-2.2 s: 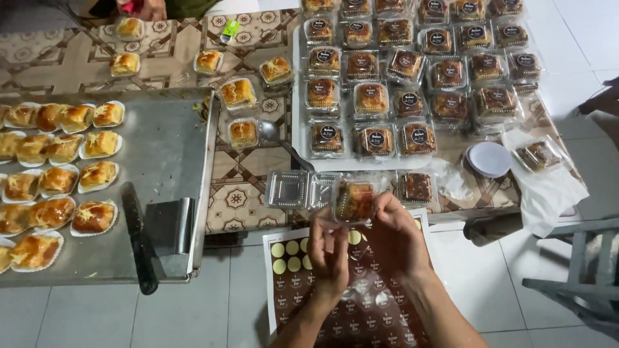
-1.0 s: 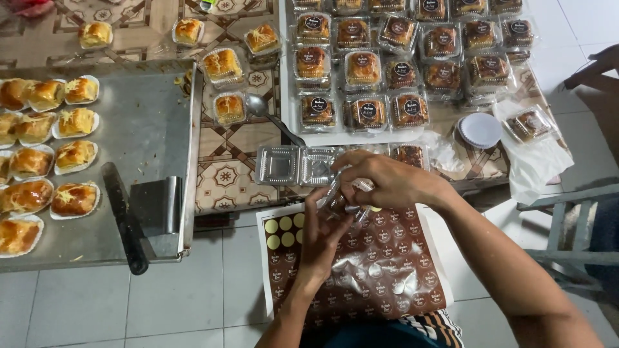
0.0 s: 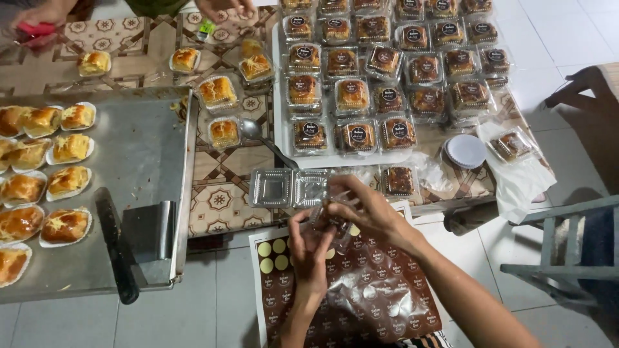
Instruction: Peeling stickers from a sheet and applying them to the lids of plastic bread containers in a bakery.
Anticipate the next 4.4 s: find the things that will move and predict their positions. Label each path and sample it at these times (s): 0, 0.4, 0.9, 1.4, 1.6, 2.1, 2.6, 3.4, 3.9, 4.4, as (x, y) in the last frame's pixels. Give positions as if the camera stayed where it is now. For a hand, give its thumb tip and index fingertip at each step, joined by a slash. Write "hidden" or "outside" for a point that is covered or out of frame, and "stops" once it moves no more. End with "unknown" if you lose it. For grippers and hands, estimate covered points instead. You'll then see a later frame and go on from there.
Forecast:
clear container with dark brown bread: (329, 220) (366, 177) (393, 96) (387, 96) (385, 94) (393, 92) stops
brown sticker sheet: (348, 285) (348, 285) (348, 285) (348, 285) (348, 285) (348, 285) (338, 289) (336, 299) (339, 298) (341, 300)
left hand: (328, 227)/(311, 214) (345, 212)/(332, 185) (334, 226)/(336, 213) (335, 227)/(339, 219) (338, 228)/(342, 219) (254, 255)/(245, 239) (324, 249)/(318, 228) (334, 246)/(327, 241) (335, 248)/(329, 242) (340, 242)/(333, 235)
right hand: (333, 207)/(328, 186) (374, 170)/(372, 155) (399, 83)/(409, 68) (384, 68)/(381, 61) (384, 61)/(384, 55) (379, 184)/(375, 173) (344, 255)/(338, 239) (348, 274)/(336, 262) (343, 274)/(338, 270) (348, 272)/(339, 265)

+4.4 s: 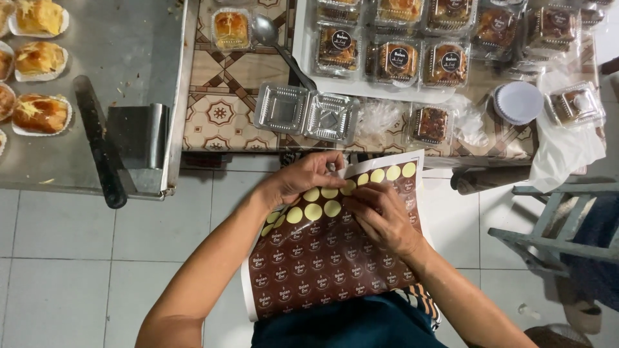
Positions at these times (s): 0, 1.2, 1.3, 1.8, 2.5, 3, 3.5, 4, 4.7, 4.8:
clear container with golden cheese bread: outside outside outside outside (357, 118) (374, 161) (368, 157) (369, 158) (371, 162) (374, 162)
brown sticker sheet: (334, 237) (341, 220) stops
round brown label sticker: (349, 203) hidden hidden hidden (406, 98) (407, 94) (392, 132) (379, 166) (367, 126) (365, 121)
left hand: (349, 181)/(342, 173) outside outside outside (391, 143)/(340, 90) (368, 171)/(362, 142) (371, 175)/(349, 140) (379, 178)/(353, 141) stops
right hand: (352, 214)/(344, 205) (352, 207)/(355, 205) (352, 200)/(356, 201) (347, 196)/(351, 196) (359, 159)/(408, 101) (376, 178)/(415, 92) (394, 161)/(389, 157) (385, 161)/(381, 158) (369, 168)/(371, 161) (371, 172)/(368, 132)

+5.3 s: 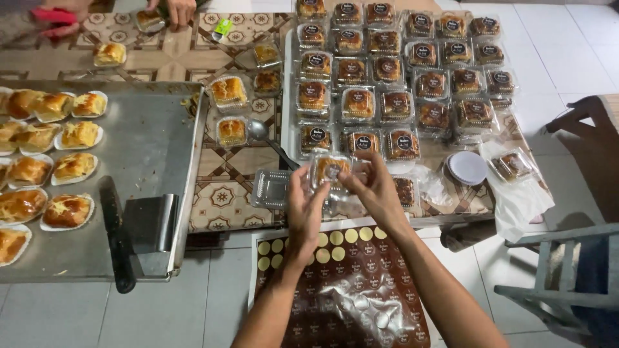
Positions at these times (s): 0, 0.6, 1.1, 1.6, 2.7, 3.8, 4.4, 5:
clear container with golden cheese bread: (332, 171) (317, 129) stops
clear container with golden cheese bread: (150, 19) hidden hidden hidden hidden hidden (265, 46) (349, 210)
round brown label sticker: (332, 172) (319, 126) stops
left hand: (332, 183)/(316, 165) (313, 136)/(290, 124) (297, 209)/(299, 202) (349, 243)/(344, 227) (353, 247)/(352, 232) (288, 65)/(249, 41) (271, 65)/(249, 16) (333, 229)/(369, 184)
right hand: (339, 178)/(354, 155) (329, 146)/(341, 116) (356, 212)/(355, 199) (356, 278)/(354, 276) (353, 276)/(346, 268) unknown

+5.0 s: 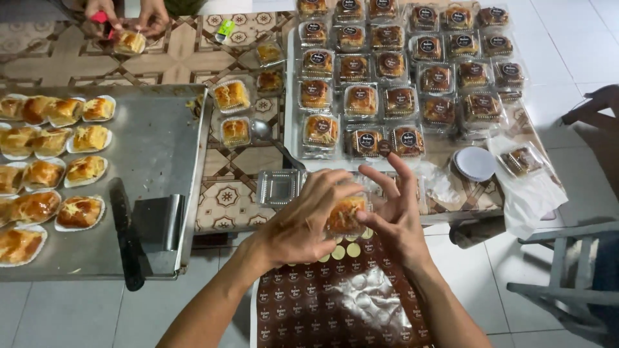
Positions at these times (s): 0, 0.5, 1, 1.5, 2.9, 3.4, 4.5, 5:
clear container with golden cheese bread: (346, 215) (337, 201) (342, 214) (349, 227) (376, 154) (368, 137) stops
round brown label sticker: (384, 147) (391, 171) (373, 199) (356, 230) (382, 156) hidden (373, 134) (373, 134)
left hand: (332, 233)/(367, 188) (336, 214)/(330, 193) (335, 211)/(330, 180) (334, 218)/(344, 196) (364, 189)/(348, 168) (321, 226)/(327, 223) (344, 207)/(334, 201) (339, 207)/(333, 203)
right hand: (356, 215)/(390, 153) (362, 216)/(399, 177) (371, 220)/(368, 217) (358, 224)/(357, 220) (378, 159)/(394, 142) (372, 130)/(391, 120) (354, 212)/(348, 191) (352, 213)/(347, 193)

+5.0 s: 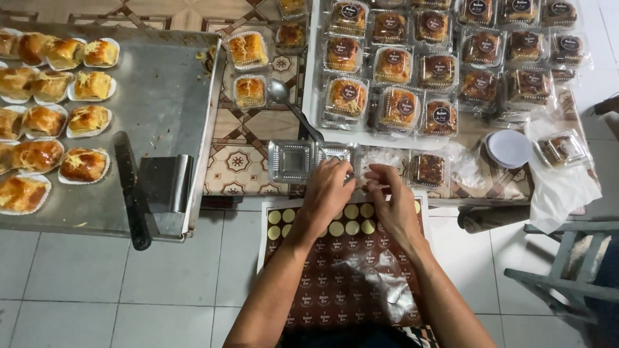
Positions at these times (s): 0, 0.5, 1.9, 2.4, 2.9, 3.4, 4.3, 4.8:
clear plastic clamshell container: (313, 162) (314, 159) (296, 208) (300, 209) (302, 212) (301, 217) (312, 205) (331, 204)
cheese-topped bread in white paper cup: (84, 164) (84, 164) (84, 164) (84, 164) (81, 158) (85, 156) (268, 195) (330, 214)
left hand: (356, 181)/(349, 177) (344, 172)/(343, 176) (310, 237)/(305, 230) (66, 183)/(63, 188) (97, 172)/(40, 165) (110, 165)/(40, 143) (283, 217)/(250, 172) (334, 238)/(327, 182)
right hand: (371, 189)/(368, 168) (357, 188)/(350, 174) (326, 190)/(314, 169) (331, 207)/(314, 173) (337, 200)/(322, 179) (333, 198)/(319, 177) (337, 189)/(320, 176) (353, 182)/(332, 174)

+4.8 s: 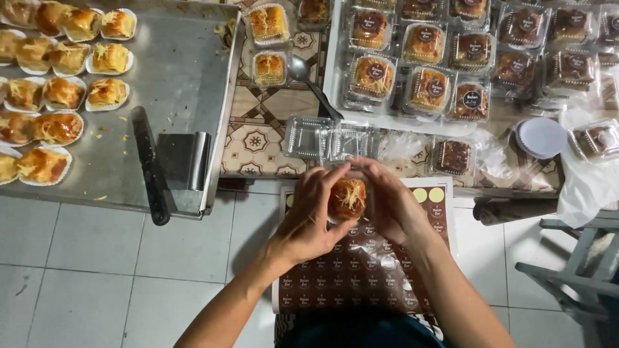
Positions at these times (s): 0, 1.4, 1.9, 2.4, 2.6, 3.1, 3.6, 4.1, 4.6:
clear plastic clamshell container: (350, 189) (360, 197) (347, 196) (346, 205) (347, 208) (349, 216) (353, 219) (338, 191) (343, 178)
cheese-topped bread in white paper cup: (348, 198) (361, 204) (349, 205) (346, 218) (347, 221) (349, 226) (352, 226) (340, 198) (344, 185)
left hand: (351, 223)/(347, 166) (336, 200)/(341, 194) (325, 183)/(345, 183) (327, 196)/(341, 195) (331, 199)/(344, 197) (339, 193)/(351, 191) (330, 202)/(353, 192) (319, 178)/(338, 170) (316, 168)/(331, 154)
right hand: (373, 167)/(351, 158) (390, 169)/(361, 163) (380, 185)/(372, 156) (370, 204)/(365, 198) (365, 207)/(360, 199) (352, 208)/(348, 208) (356, 207)/(359, 208) (372, 176)/(368, 164) (373, 198)/(363, 178)

